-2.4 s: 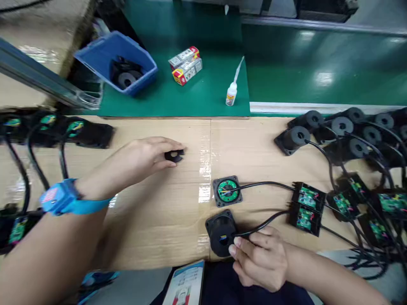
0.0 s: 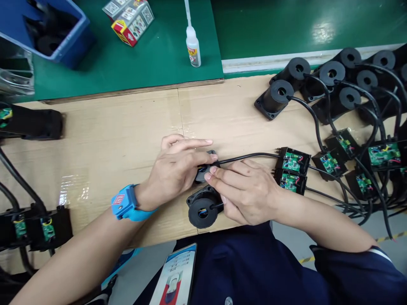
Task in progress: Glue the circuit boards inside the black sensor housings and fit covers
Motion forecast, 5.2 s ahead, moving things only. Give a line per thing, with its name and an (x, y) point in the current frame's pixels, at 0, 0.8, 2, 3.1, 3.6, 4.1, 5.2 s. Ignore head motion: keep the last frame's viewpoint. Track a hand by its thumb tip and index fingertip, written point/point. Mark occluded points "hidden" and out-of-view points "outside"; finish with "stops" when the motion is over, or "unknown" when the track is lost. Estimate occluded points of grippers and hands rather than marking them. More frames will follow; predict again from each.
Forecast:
left hand: (195, 158)/(214, 163) (190, 171)/(207, 162) (199, 227)/(211, 218) (180, 195)/(190, 195) (197, 178)/(204, 176) (207, 174)/(203, 172) (205, 218)/(200, 217)
right hand: (221, 195)/(207, 176) (221, 193)/(203, 174) (204, 224)/(191, 187) (200, 223)/(205, 198) (191, 241)/(204, 196) (226, 226)/(213, 206) (236, 275)/(197, 278)

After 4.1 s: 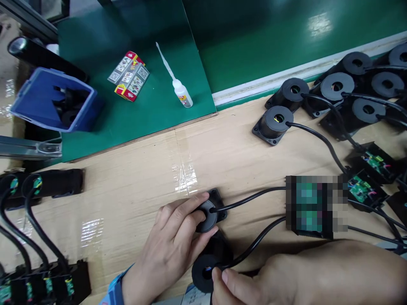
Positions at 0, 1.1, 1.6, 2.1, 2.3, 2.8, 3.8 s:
black sensor housing with cable and circuit box: (211, 211) (205, 209) (205, 209) (205, 209) (203, 208) (208, 203) (220, 144)
black sensor housing with cable and circuit box: (211, 265) (212, 260) (212, 252) (210, 250) (204, 249) (207, 247) (209, 174)
black slotted ring cover: (205, 215) (202, 212) (202, 212) (202, 212) (200, 210) (204, 205) (218, 140)
left hand: (210, 223)/(205, 221) (214, 274)/(207, 276) (203, 282)/(220, 273) (209, 261)/(227, 264) (208, 256)/(224, 263) (202, 247)/(204, 221) (213, 187)/(210, 138)
right hand: (236, 298)/(217, 273) outside outside (243, 288)/(230, 271) (293, 235)/(296, 190) (313, 227)/(318, 200) (354, 217)/outside

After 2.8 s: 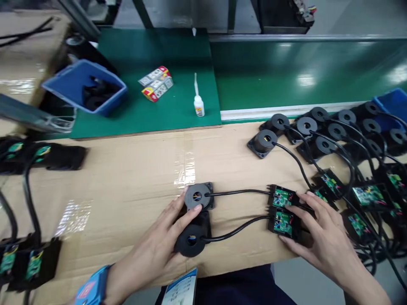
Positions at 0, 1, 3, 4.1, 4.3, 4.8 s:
black sensor housing with cable and circuit box: (200, 197) (220, 148) (249, 122) stops
black sensor housing with cable and circuit box: (193, 236) (206, 171) (242, 135) stops
black slotted ring cover: (198, 197) (220, 145) (250, 116) stops
black sensor housing with cable and circuit box: (57, 156) (57, 156) (57, 156) (30, 165) (35, 166) (147, 177)
black sensor housing with cable and circuit box: (16, 152) (16, 152) (16, 152) outside outside (118, 211)
left hand: (187, 237)/(197, 208) (208, 182)/(214, 143) unknown
right hand: (283, 228)/(288, 205) (308, 214)/(332, 183) (242, 301)/(231, 291) outside outside (294, 299)/(273, 281)

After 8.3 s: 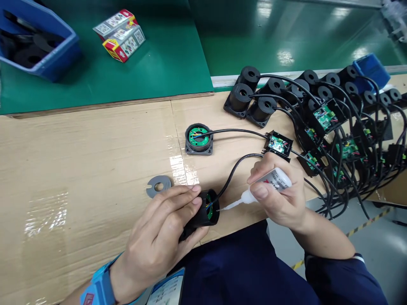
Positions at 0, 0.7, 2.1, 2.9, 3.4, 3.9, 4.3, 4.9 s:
black sensor housing with cable and circuit box: (199, 139) (199, 139) (199, 139) (199, 139) (199, 139) (199, 139) (195, 149) (198, 159)
black sensor housing with cable and circuit box: (203, 210) (202, 209) (198, 212) (205, 206) (205, 207) (209, 202) stops
small white glue bottle: (267, 185) (259, 185) (262, 181) (248, 174) (251, 168) (277, 142) (270, 121) (259, 129)
left hand: (204, 214)/(201, 206) (202, 213)/(201, 204) (206, 213)/(199, 195) (214, 220)/(209, 184) (211, 222)/(207, 185) (206, 191)/(194, 156) (204, 152)/(194, 135) (195, 162)/(203, 144)
right hand: (245, 189)/(253, 191) (236, 188)/(254, 194) (241, 185)/(256, 190) (223, 180)/(242, 182) (227, 170)/(247, 179) (281, 116)/(271, 146) (269, 96)/(265, 125) (240, 121)/(252, 139)

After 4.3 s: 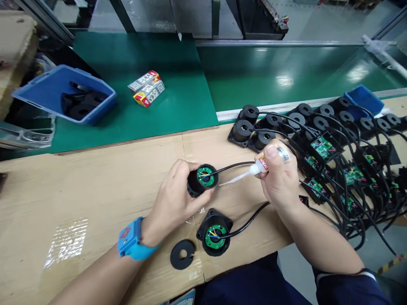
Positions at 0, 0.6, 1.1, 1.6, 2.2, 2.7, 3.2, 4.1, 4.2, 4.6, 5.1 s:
black sensor housing with cable and circuit box: (202, 180) (205, 190) (205, 194) (209, 192) (214, 192) (215, 193) (211, 190) stops
small white glue bottle: (267, 162) (258, 170) (259, 173) (271, 164) (248, 170) (250, 167) (259, 161) (194, 103) (193, 104) stops
black slotted ring cover: (182, 254) (182, 254) (182, 254) (182, 254) (182, 254) (182, 254) (182, 254) (182, 254) (182, 254) (183, 252) (197, 241)
left hand: (210, 184)/(202, 169) (203, 194)/(210, 180) (210, 199)/(206, 181) (215, 202)/(211, 178) (218, 203)/(215, 177) (219, 206)/(216, 180) (220, 203)/(218, 179) (108, 114)/(108, 116) (134, 170)/(133, 169) (163, 266)/(186, 255) (208, 270)/(191, 261)
right hand: (265, 145)/(264, 164) (241, 165)/(253, 177) (241, 168)/(251, 179) (264, 153)/(262, 169) (229, 168)/(247, 177) (232, 164)/(249, 174) (251, 151)/(252, 164) (183, 104)/(185, 98) (184, 111)/(189, 94) (250, 223)/(248, 212) (241, 229)/(242, 223)

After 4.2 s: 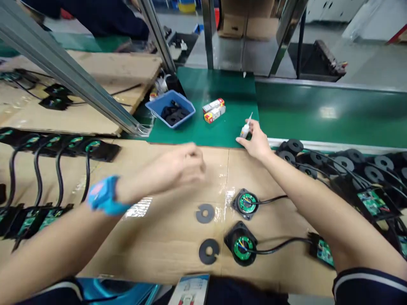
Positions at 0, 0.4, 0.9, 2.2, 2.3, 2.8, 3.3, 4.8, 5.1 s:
black slotted ring cover: (209, 252) (210, 252) (227, 246) (233, 258) (250, 261) (252, 245) (250, 243) (243, 247) (243, 247)
left hand: (202, 172)/(199, 170) (196, 255)/(214, 255) (233, 277)/(224, 259) (233, 272)/(237, 245) (248, 279)/(257, 248) (262, 269)/(266, 237) (252, 261)/(260, 235) (211, 225)/(206, 218) (212, 232)/(209, 222)
right hand: (237, 134)/(245, 123) (284, 248)/(287, 236) (269, 252)/(270, 247) (273, 255)/(276, 253) (273, 256)/(276, 252) (272, 256)/(275, 252) (261, 302)/(263, 269) (252, 271)/(253, 268) (250, 272)/(254, 270)

